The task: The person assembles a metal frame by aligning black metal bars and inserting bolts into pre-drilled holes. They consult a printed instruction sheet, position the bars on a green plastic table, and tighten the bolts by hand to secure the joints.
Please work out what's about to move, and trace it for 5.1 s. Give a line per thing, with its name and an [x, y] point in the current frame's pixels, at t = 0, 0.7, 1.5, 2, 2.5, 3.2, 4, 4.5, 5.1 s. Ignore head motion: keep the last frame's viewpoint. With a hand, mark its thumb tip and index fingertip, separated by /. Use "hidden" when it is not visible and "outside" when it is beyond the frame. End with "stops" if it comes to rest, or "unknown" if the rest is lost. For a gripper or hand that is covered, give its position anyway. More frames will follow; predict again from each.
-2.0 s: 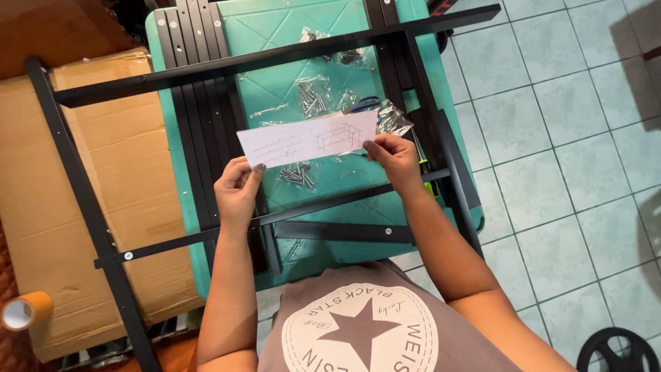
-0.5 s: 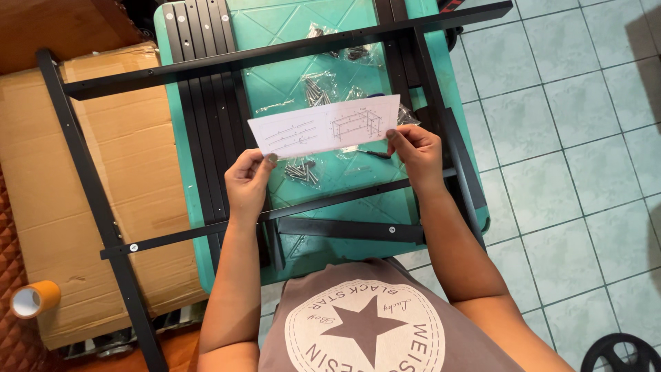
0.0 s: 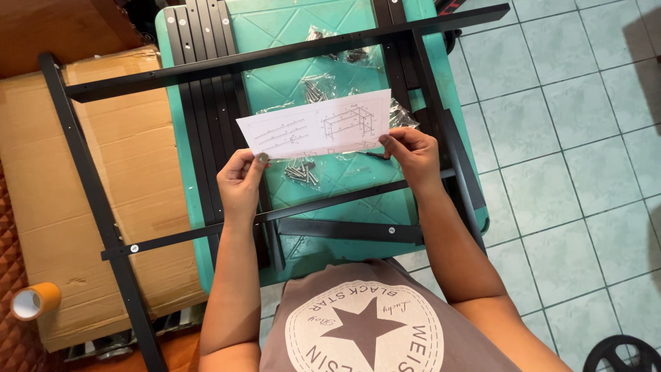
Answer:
printed instruction sheet: [316, 125] [298, 126] [301, 127] [298, 127] [292, 128] [289, 124] [305, 122] [312, 148] [313, 144]
left hand: [262, 156]/[265, 153] [246, 162]/[249, 160] [250, 163]/[252, 161] [246, 163]/[248, 160] [239, 162]/[241, 159] [234, 158]/[238, 155] [261, 111]/[260, 109] [267, 129]/[259, 120] [369, 179]/[371, 164]
right hand: [383, 138]/[382, 136] [368, 136]/[366, 134] [370, 137]/[368, 135] [369, 137]/[366, 135] [366, 141]/[363, 136] [357, 153]/[355, 151] [345, 123]/[345, 121] [353, 141]/[359, 130] [481, 201]/[479, 199]

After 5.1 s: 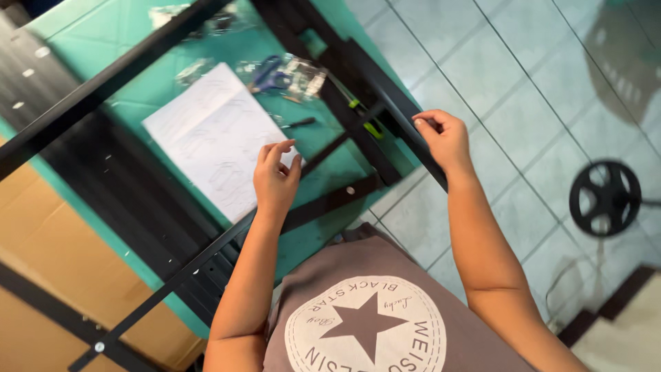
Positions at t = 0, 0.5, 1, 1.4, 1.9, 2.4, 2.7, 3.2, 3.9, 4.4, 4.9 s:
printed instruction sheet: [217, 139] [217, 139] [217, 139] [217, 139] [217, 139] [217, 139] [217, 139] [223, 151] stops
clear bag of long silver bolts: [193, 71] [193, 71] [193, 71] [193, 71] [193, 71] [193, 71] [193, 71] [211, 97] [242, 80] [250, 78] [204, 86]
left hand: [298, 157]/[292, 142] [374, 183]/[370, 170] [468, 163]/[463, 155] [458, 102]/[453, 100] outside [287, 77]/[267, 79] [266, 97]/[247, 108] [246, 113]/[217, 122] [233, 86]/[233, 98] [254, 95]/[247, 92] [273, 123]/[264, 138]
right hand: [418, 123]/[416, 121] [475, 139]/[466, 135] [509, 115]/[496, 114] [486, 73]/[473, 72] outside outside [254, 17]/[252, 24] [223, 89]/[208, 97] [237, 66]/[232, 69] [241, 48]/[232, 58] [218, 70]/[188, 76]

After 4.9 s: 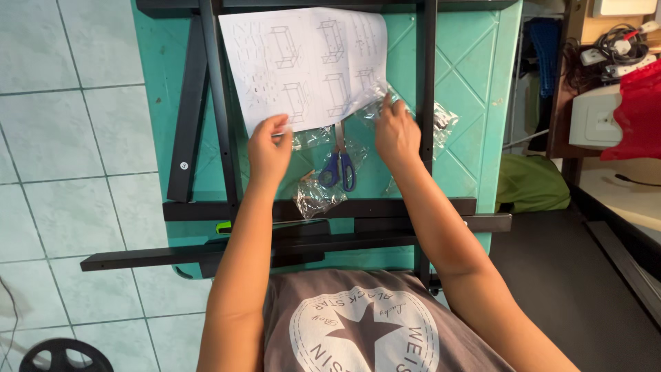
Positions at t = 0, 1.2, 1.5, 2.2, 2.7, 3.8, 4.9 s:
printed instruction sheet: [305, 67] [345, 23] [343, 24] [346, 25] [319, 45] stops
black metal frame: [322, 124] [322, 124] [322, 124] [322, 124] [322, 124] [326, 164] [331, 157]
clear bag of long silver bolts: [380, 101] [399, 89] stops
left hand: [295, 134]/[287, 115] [292, 79]/[293, 62] [294, 69]/[291, 70] [301, 71]/[299, 64] [256, 164]/[253, 157] [250, 217]/[236, 212] [251, 215]/[238, 210]
right hand: [377, 122]/[389, 92] [365, 88]/[371, 90] [364, 91]/[368, 94] [362, 92]/[368, 95] [401, 159]/[399, 153] [417, 252]/[430, 244] [416, 252]/[429, 245]

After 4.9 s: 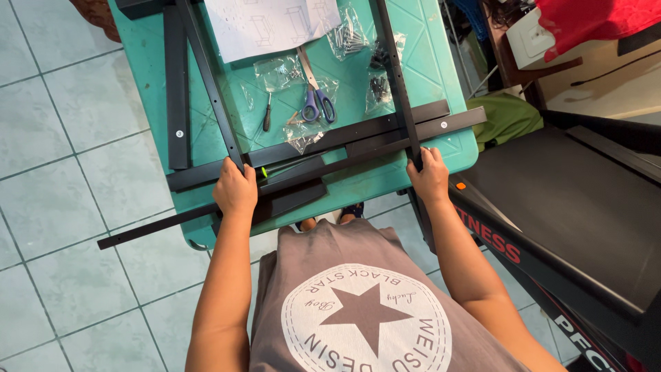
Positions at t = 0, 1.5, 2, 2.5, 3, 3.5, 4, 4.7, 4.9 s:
left hand: [247, 164]/[235, 165] [248, 163]/[232, 161] [249, 153]/[221, 138] [245, 149]/[225, 136] [245, 150]/[223, 138] [238, 145]/[231, 147] [231, 182]/[229, 172] [261, 212]/[257, 201] [259, 219]/[254, 206]
right hand: [409, 161]/[417, 149] [409, 157]/[421, 147] [399, 110]/[412, 96] [394, 110]/[402, 98] [399, 108]/[408, 97] [400, 111]/[412, 100] [437, 115]/[433, 112] [371, 113]/[367, 109] [362, 118]/[358, 113]

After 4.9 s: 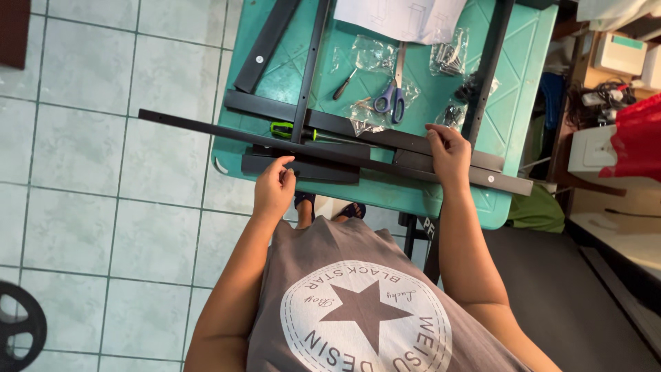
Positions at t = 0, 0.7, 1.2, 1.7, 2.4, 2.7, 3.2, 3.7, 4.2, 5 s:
long silver bolt: hidden hidden [198, 124] [186, 113] [191, 132] [200, 154] [229, 171] [246, 189] [286, 176] [365, 200]
long silver bolt: hidden hidden hidden hidden hidden hidden hidden [252, 200] [291, 201] [360, 224]
left hand: [291, 171]/[291, 158] [257, 166]/[256, 154] [199, 127]/[203, 116] [189, 116]/[198, 109] [193, 132]/[204, 127] [199, 141]/[215, 138] [226, 166]/[235, 166] [242, 182]/[235, 178] [240, 178]/[237, 166] [277, 188]/[277, 180]
right hand: [431, 132]/[429, 126] [388, 142]/[385, 135] [326, 146]/[327, 140] [314, 164]/[316, 159] [306, 174]/[309, 163] [313, 165]/[317, 163] [288, 183]/[286, 180] [256, 182]/[247, 177] [290, 183]/[288, 173] [366, 206]/[368, 197]

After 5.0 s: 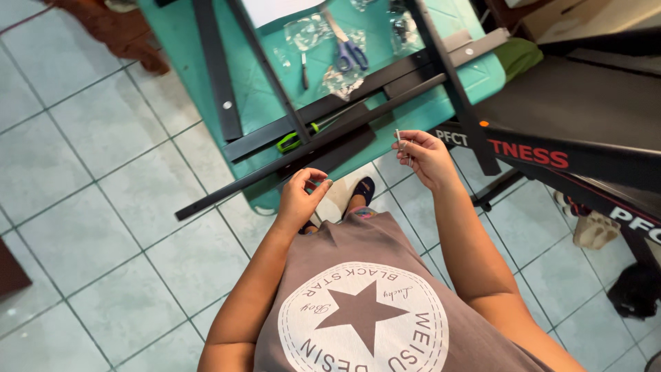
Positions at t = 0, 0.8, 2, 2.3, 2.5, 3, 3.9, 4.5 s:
black metal frame: [351, 57] [351, 57] [333, 19] [345, 13] [346, 15] [350, 22] [353, 17] [354, 16]
long silver bolt: [399, 139] [460, 85] [461, 83] [463, 78] [464, 74] [462, 72] [451, 81] [451, 87]
long silver bolt: [410, 160] hidden hidden hidden [478, 64] [464, 56] [457, 68] [461, 75]
left hand: [329, 183]/[324, 178] [431, 96]/[425, 81] [445, 86]/[431, 91] [452, 64]/[441, 87] [447, 71]/[438, 91] [449, 74]/[440, 89] [453, 63]/[445, 82] [454, 62]/[445, 84]
right hand: [404, 142]/[399, 136] [464, 85]/[459, 84] [466, 85]/[460, 88] [468, 82]/[464, 78] [471, 78]/[468, 71] [466, 74]/[467, 70] [455, 80]/[451, 77] [453, 83]/[451, 83]

